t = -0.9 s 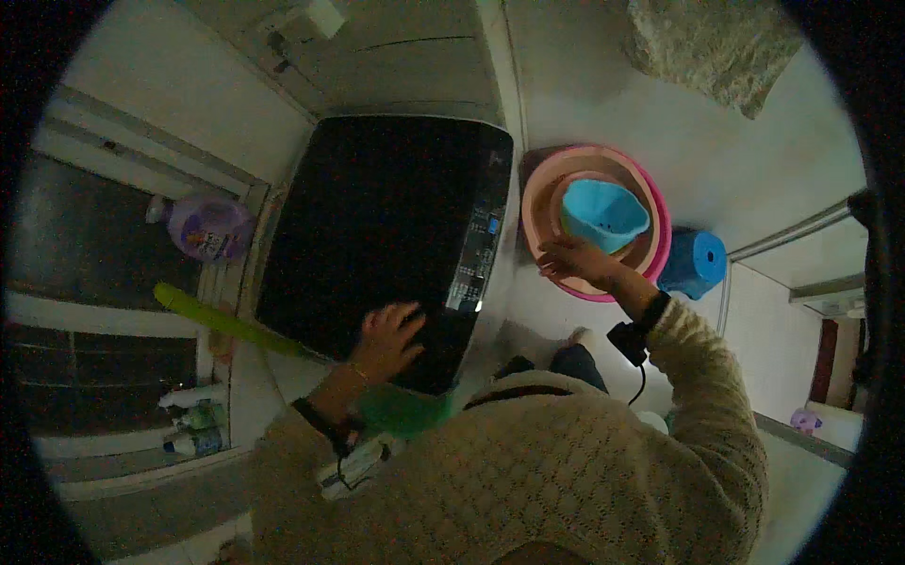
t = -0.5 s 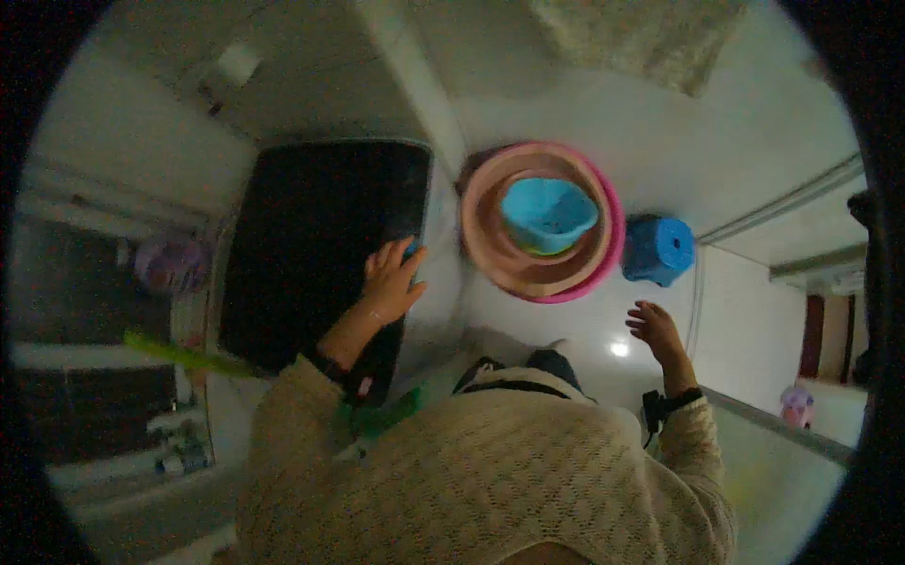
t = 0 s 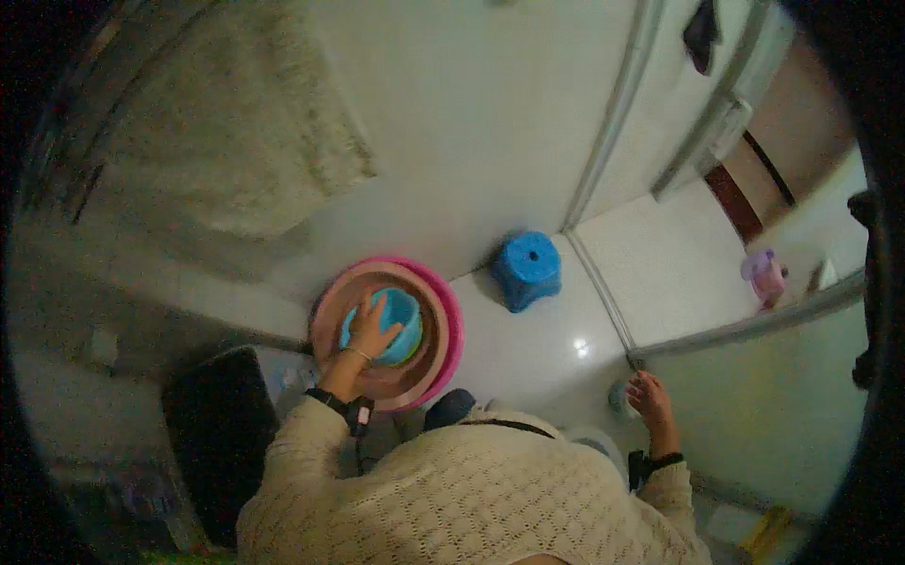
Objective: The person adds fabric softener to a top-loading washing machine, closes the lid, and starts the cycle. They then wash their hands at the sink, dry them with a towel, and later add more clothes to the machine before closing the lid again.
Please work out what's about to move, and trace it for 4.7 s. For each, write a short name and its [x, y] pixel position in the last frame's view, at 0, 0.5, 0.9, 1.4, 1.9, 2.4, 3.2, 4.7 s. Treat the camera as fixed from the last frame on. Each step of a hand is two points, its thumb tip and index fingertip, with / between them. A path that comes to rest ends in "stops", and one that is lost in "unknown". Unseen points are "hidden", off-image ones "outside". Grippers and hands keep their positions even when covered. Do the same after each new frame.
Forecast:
gray and purple hand towel: [700, 35] [700, 35] [700, 35] [700, 35] [682, 10] outside [667, 16] [634, 28]
left hand: [399, 328]/[382, 296] [485, 239]/[477, 204] [621, 180]/[619, 181] [680, 84]/[680, 58] [715, 53]/[713, 32] [700, 16]/[692, 2] [701, 55]/[686, 30] [652, 76]/[649, 67]
right hand: [643, 372]/[638, 371] [713, 291]/[707, 287] [714, 228]/[711, 233] [733, 157]/[728, 159] [687, 36]/[683, 32] [694, 35]/[695, 14] [698, 16]/[682, 14] [682, 46]/[680, 43]

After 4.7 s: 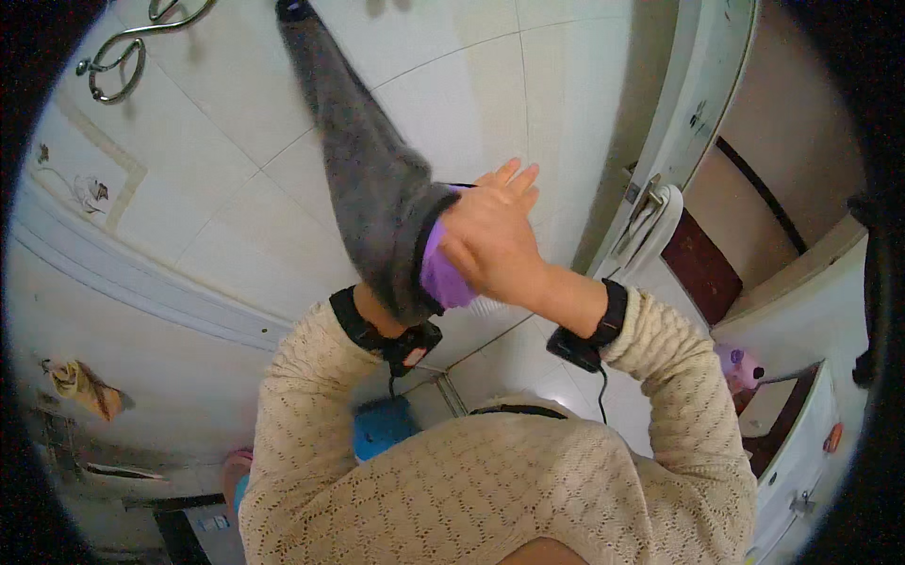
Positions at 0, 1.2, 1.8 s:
gray and purple hand towel: [379, 191] [332, 199] hidden
left hand: [473, 245]/[476, 220] [415, 260]/[404, 255] [682, 264]/[684, 260]
right hand: [445, 234]/[452, 214] [645, 339]/[641, 327] [755, 408]/[753, 405]

